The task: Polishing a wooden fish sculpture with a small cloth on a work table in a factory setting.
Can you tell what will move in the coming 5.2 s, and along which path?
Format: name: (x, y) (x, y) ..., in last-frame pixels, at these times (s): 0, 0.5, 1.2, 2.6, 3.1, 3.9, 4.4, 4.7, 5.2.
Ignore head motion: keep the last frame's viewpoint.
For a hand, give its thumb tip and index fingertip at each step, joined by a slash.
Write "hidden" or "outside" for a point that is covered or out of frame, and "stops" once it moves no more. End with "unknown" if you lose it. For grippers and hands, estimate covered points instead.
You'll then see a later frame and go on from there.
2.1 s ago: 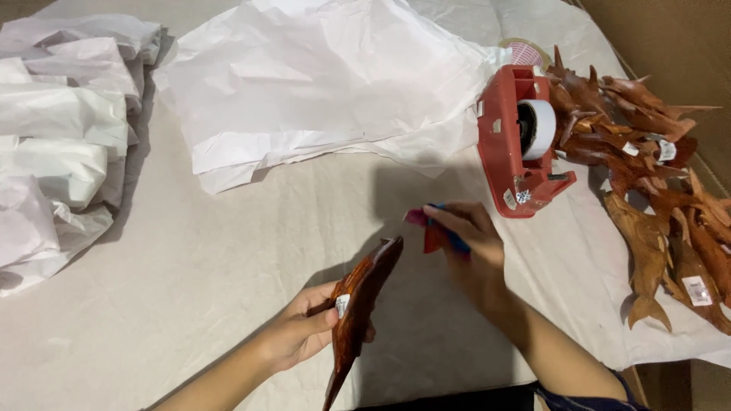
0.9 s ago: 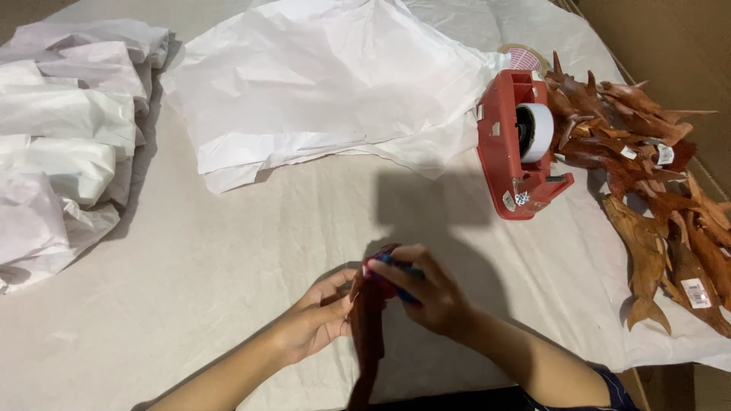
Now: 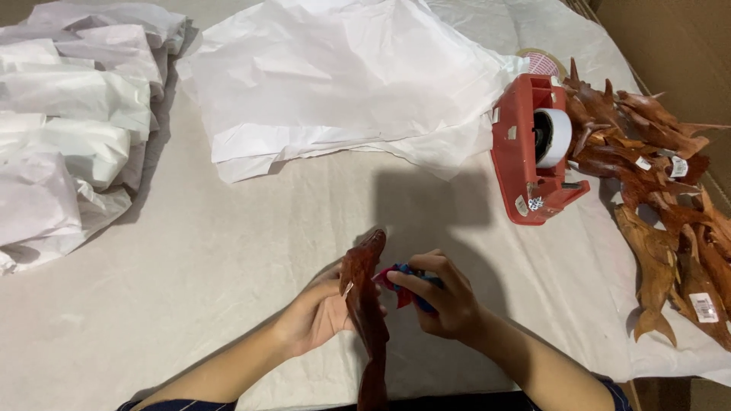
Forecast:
dark wooden fish sculpture: (367, 314) (356, 321) (367, 316) (367, 299) (361, 288) (372, 289) (360, 265) (342, 253) (334, 244)
small pink and blue cloth: (407, 287) (408, 288) (374, 312) (387, 285) (379, 315) (390, 287) (403, 308) (444, 279) (432, 263)
left hand: (353, 284)/(373, 269) (358, 298)/(378, 278) (356, 288)/(378, 258) (351, 279)/(369, 248) (344, 268)/(359, 246) (342, 263)/(369, 255) (322, 246)/(337, 229) (297, 229)/(317, 214) (283, 224)/(301, 212)
right hand: (417, 285)/(395, 274) (415, 285)/(397, 273) (391, 320)/(369, 311) (387, 297)/(376, 283) (383, 334)/(366, 326) (396, 296)/(378, 286) (412, 305)/(395, 319) (447, 285)/(433, 291) (435, 265)/(414, 263)

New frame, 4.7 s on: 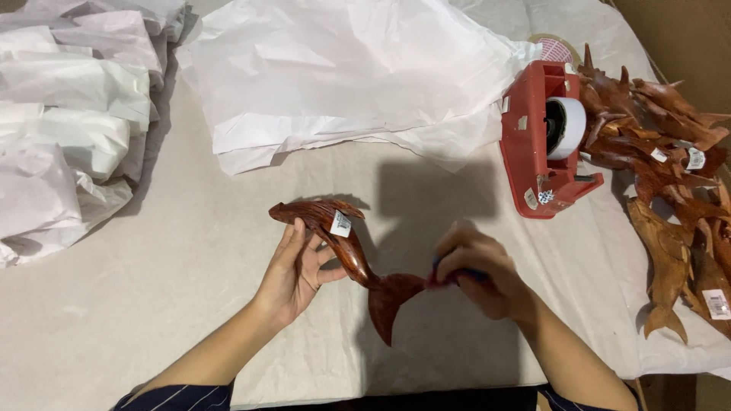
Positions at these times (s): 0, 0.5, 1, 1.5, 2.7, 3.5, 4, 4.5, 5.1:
dark wooden fish sculpture: (346, 247) (338, 238) (341, 234) (344, 232) (349, 225) (368, 312) (344, 286) (366, 288) (383, 304)
small pink and blue cloth: (451, 274) (438, 258) (404, 266) (405, 259) (437, 237) (381, 280) (402, 273) (408, 284) (414, 281)
left hand: (301, 221)/(321, 207) (286, 217)/(305, 205) (292, 219)/(299, 207) (308, 222)/(306, 212) (323, 227)/(321, 202) (361, 279)/(361, 286) (317, 236)/(326, 262) (339, 247)/(350, 260) (366, 280)/(367, 271)
right hand: (454, 281)/(440, 287) (442, 260)/(420, 257) (402, 275)/(383, 255) (404, 267)/(391, 255) (431, 236)/(424, 224) (397, 301)/(382, 278) (404, 280)/(395, 272) (399, 296)/(405, 276) (396, 292)/(401, 279)

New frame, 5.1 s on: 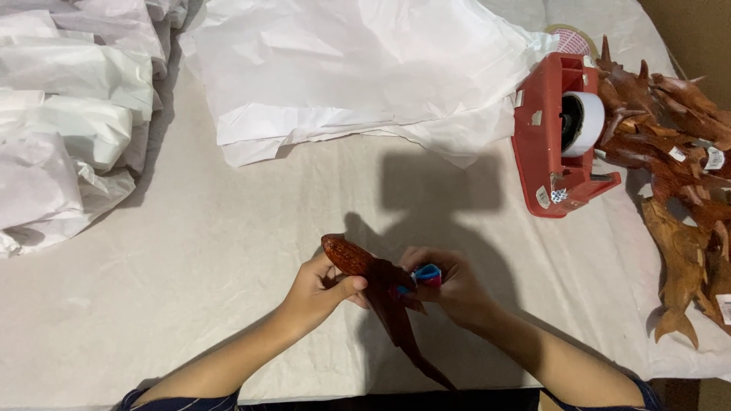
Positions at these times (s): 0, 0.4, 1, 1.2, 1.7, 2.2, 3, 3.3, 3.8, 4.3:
dark wooden fish sculpture: (386, 303) (372, 282) (371, 271) (382, 305) (381, 285) (387, 325) (371, 263) (373, 255) (372, 262) (395, 290)
small pink and blue cloth: (418, 280) (410, 283) (427, 259) (403, 285) (421, 275) (411, 288) (410, 276) (375, 311) (392, 325) (437, 340)
left hand: (369, 278)/(370, 268) (351, 258)/(352, 250) (335, 236)/(347, 238) (361, 275)/(365, 268) (352, 262)/(354, 255) (371, 298)/(368, 299) (365, 280)/(362, 259) (363, 279)/(369, 261) (376, 290)/(369, 261) (376, 297)/(353, 259)
right hand: (400, 290)/(405, 277) (400, 291)/(397, 280) (426, 269)/(425, 254) (399, 297)/(401, 280) (418, 284)/(418, 265) (410, 292)/(394, 280) (432, 285)/(423, 270) (385, 328)/(377, 322) (385, 351)/(397, 308) (425, 350)/(429, 329)

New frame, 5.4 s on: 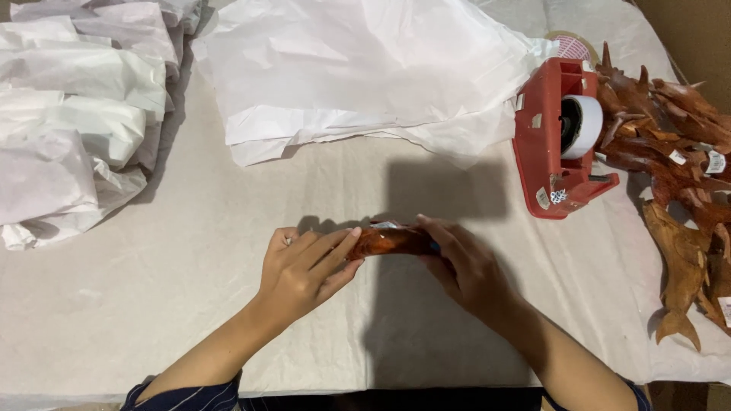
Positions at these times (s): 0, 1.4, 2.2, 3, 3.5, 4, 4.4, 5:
dark wooden fish sculpture: (386, 241) (395, 282) (399, 270) (374, 278) (395, 252) (388, 248) (395, 257) (397, 263)
small pink and blue cloth: (435, 248) (426, 268) (436, 251) (404, 278) (428, 266) (478, 231) (409, 257) (455, 208)
left hand: (355, 256)/(360, 234) (370, 293)/(378, 280) (370, 267)/(380, 259) (353, 252)/(381, 257) (407, 323)/(400, 259) (372, 272)/(384, 250) (377, 279)/(396, 261) (377, 288)/(389, 291)
right hand: (421, 257)/(418, 216) (418, 281)/(392, 241) (450, 268)/(421, 222) (401, 292)/(386, 254) (434, 279)/(415, 239) (493, 244)/(478, 202) (417, 271)/(420, 254) (464, 216)/(464, 202)

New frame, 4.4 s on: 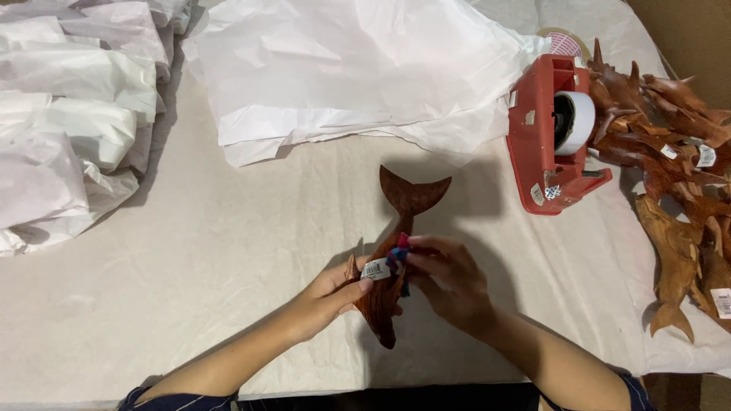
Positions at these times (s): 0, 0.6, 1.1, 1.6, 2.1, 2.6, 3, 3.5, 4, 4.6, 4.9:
dark wooden fish sculpture: (386, 258) (389, 264) (389, 269) (384, 265) (384, 274) (373, 251) (377, 257) (382, 257) (377, 248) (386, 271) (389, 272)
small pink and blue cloth: (400, 258) (445, 209) (441, 220) (441, 217) (425, 239) (437, 235) (414, 232) (406, 239) (473, 199) (433, 244) (438, 241)
left hand: (368, 281)/(387, 263) (368, 290)/(381, 293) (367, 294)/(384, 287) (357, 279)/(374, 274) (366, 290)/(378, 286) (365, 297)/(361, 245) (367, 287)/(373, 262) (357, 272)/(382, 268) (344, 264)/(377, 265) (380, 298)/(384, 281) (370, 301)/(387, 287)
right hand: (408, 272)/(411, 256) (455, 217)/(454, 202) (454, 221)/(444, 207) (448, 218)/(443, 209) (430, 245)/(422, 233) (455, 244)/(468, 230) (420, 239)/(416, 228) (414, 246)/(409, 232) (475, 200)/(476, 185) (426, 252)/(415, 237) (445, 242)/(426, 230)

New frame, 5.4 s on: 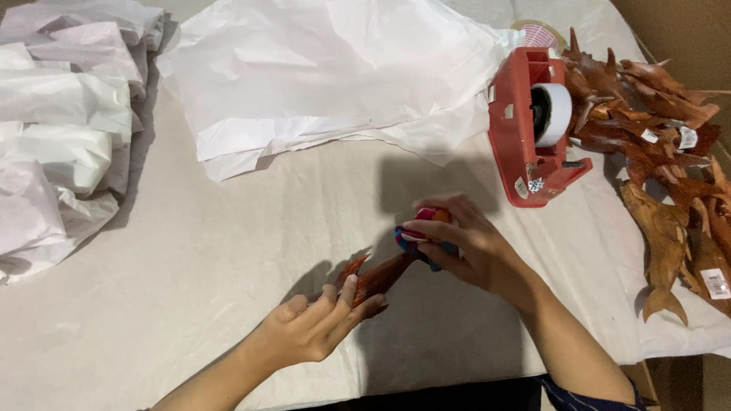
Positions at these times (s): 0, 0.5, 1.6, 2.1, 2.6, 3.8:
dark wooden fish sculpture: (380, 277) (385, 284) (368, 256) (345, 244) (227, 166) (45, 281)
small pink and blue cloth: (425, 236) (458, 198) (433, 246) (482, 198) (441, 201) (420, 222)
left hand: (361, 307)/(380, 295) (377, 311)/(376, 304) (355, 279)/(365, 273) (327, 265)/(320, 224) (236, 210)/(199, 182) (15, 384)/(19, 390)
right hand: (422, 246)/(407, 226) (469, 185)/(454, 195) (444, 238)/(433, 206) (484, 183)/(475, 182) (429, 197)/(430, 193) (413, 223)/(413, 220)

